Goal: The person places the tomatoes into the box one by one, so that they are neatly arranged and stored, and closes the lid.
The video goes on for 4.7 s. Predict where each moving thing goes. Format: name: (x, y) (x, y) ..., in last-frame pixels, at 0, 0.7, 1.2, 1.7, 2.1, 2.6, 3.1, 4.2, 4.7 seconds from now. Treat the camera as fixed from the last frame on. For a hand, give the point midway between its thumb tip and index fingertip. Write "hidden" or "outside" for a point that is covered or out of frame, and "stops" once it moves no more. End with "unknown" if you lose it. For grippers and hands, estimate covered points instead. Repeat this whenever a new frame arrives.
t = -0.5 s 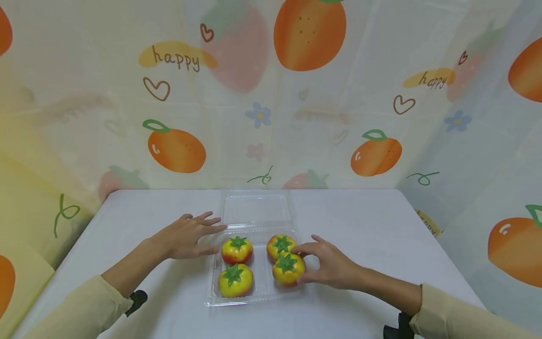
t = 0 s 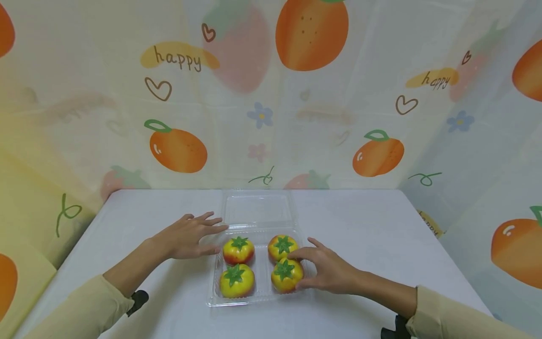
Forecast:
right hand: (286, 271) (288, 272) (287, 273) (282, 274) (284, 270) (290, 227) (292, 205) (290, 196) (292, 189)

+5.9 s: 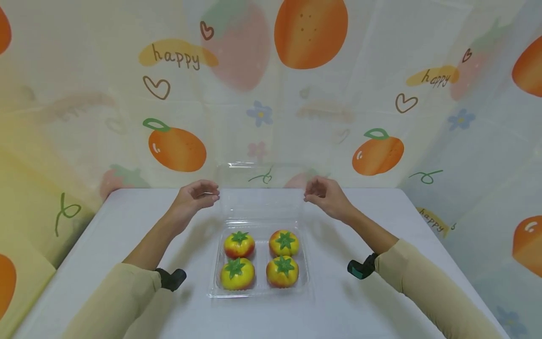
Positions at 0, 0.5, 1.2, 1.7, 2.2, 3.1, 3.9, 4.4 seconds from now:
clear plastic box with hinged lid: (261, 243) (261, 247) (260, 254) (261, 257) stops
left hand: (214, 193) (213, 206) (208, 227) (205, 241) (208, 259) (210, 272) stops
right hand: (300, 195) (303, 207) (306, 226) (309, 239) (306, 256) (302, 265) stops

